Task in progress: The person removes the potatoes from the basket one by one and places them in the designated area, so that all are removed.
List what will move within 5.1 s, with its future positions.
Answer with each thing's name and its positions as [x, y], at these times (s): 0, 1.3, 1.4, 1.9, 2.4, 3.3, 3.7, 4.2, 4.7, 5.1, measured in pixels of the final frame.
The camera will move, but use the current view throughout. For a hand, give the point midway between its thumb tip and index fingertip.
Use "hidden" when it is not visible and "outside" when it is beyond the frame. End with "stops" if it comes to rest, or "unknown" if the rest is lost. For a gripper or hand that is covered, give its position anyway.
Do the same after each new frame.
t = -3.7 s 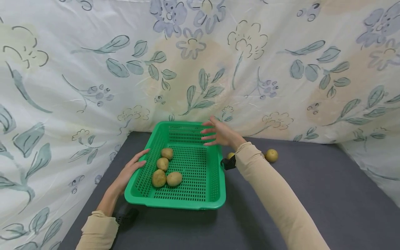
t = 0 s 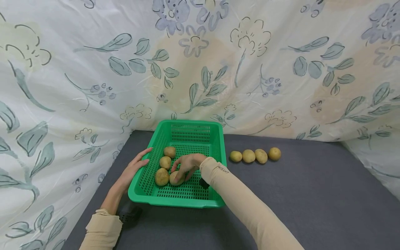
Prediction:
pale oval potato: [177, 178] [177, 179] [177, 179] [177, 172] [183, 154] [223, 138] [235, 141] [242, 147] [248, 157] [246, 165]
right hand: [173, 179] [173, 180] [173, 180] [174, 172] [182, 154] [222, 136] [234, 139] [241, 145] [247, 155] [246, 162]

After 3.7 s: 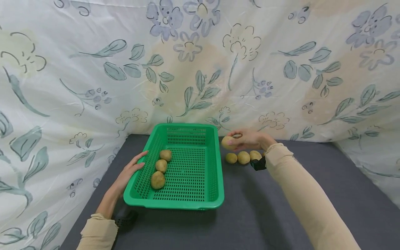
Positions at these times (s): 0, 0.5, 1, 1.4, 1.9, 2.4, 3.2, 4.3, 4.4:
pale oval potato: [229, 143] [236, 149] [242, 159] [241, 166] [237, 170] [234, 173] stops
right hand: [229, 141] [236, 147] [242, 156] [241, 164] [237, 167] [232, 171] [232, 167] [247, 158] [248, 156]

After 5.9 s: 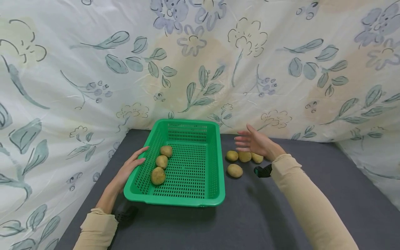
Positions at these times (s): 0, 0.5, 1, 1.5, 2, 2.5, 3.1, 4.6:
right hand: [244, 128] [234, 124] [223, 121] [211, 121] [210, 115] [188, 119] [189, 126] [181, 126]

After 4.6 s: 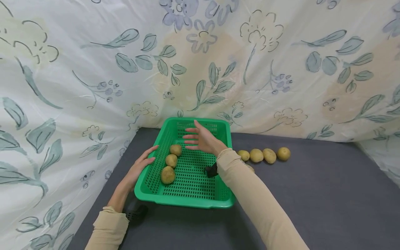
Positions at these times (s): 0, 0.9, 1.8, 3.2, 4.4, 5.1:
brownish potato: [176, 150] [176, 150] [176, 150] [176, 150] [180, 135] [180, 131]
right hand: [190, 125] [184, 125] [184, 134] [173, 147] [178, 132] [180, 126]

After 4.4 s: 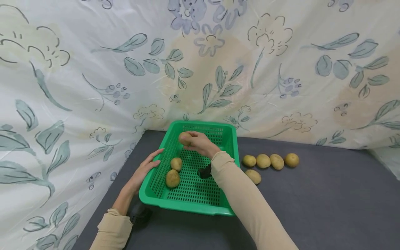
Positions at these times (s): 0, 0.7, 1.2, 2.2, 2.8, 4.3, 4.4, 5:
brownish potato: [186, 139] [186, 134] [194, 132] [226, 129] [247, 139] [268, 172] stops
right hand: [184, 135] [186, 129] [196, 127] [228, 124] [251, 135] [272, 167] [271, 168] [270, 171]

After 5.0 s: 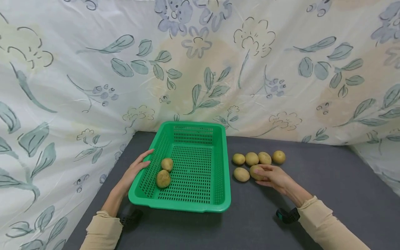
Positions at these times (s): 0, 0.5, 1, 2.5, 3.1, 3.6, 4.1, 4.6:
right hand: [258, 168] [257, 168] [256, 169] [267, 160] [267, 152] [263, 148] [253, 140] [238, 133]

